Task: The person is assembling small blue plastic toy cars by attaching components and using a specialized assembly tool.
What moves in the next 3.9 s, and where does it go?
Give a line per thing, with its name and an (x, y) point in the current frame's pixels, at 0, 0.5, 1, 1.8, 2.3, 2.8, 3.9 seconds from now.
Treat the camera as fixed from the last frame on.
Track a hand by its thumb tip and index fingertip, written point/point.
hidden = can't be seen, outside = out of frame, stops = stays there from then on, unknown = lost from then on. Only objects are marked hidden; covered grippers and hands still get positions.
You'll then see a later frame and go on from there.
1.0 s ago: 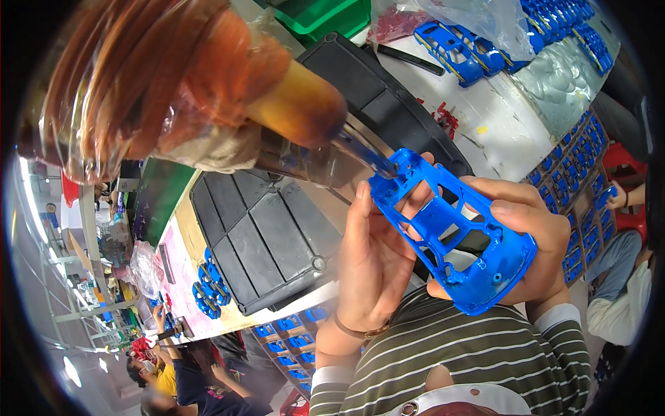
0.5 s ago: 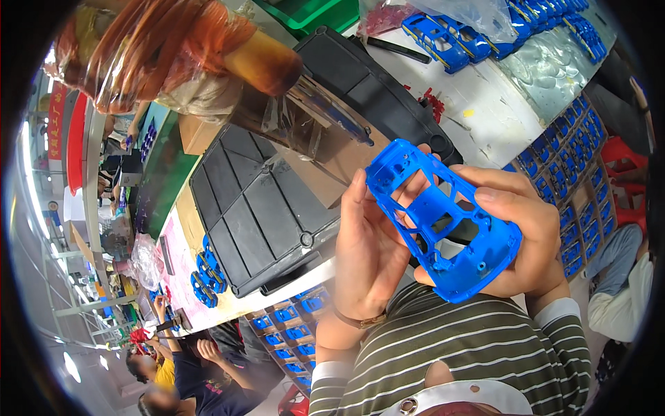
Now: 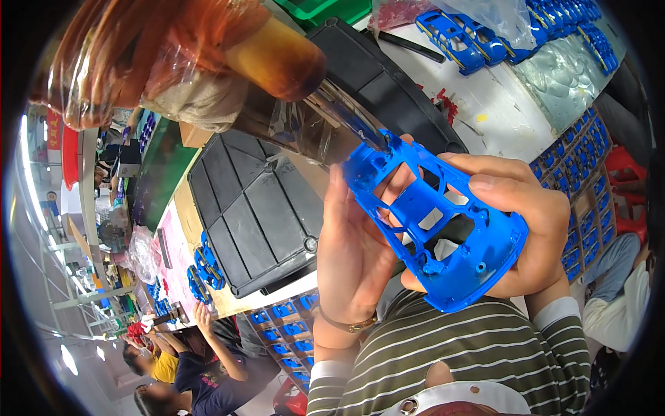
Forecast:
blue toy car body shell: (434, 220) (438, 221) (432, 227) (460, 227) (378, 392) (200, 293) (206, 312)
blue toy car body shell: (594, 50) (594, 50) (594, 50) (594, 50) (594, 50) (594, 50) (604, 64)
left hand: (330, 169)/(394, 140) (321, 169)/(393, 146) (313, 168)/(387, 151) (356, 178)/(420, 170) (366, 331)/(402, 305) (202, 294)/(192, 293) (433, 283)/(444, 259)
right hand: (417, 283)/(475, 190) (430, 264)/(457, 186) (440, 294)/(481, 187) (447, 281)/(505, 185) (474, 380)/(472, 328) (552, 138)/(559, 118) (611, 85)/(619, 84)

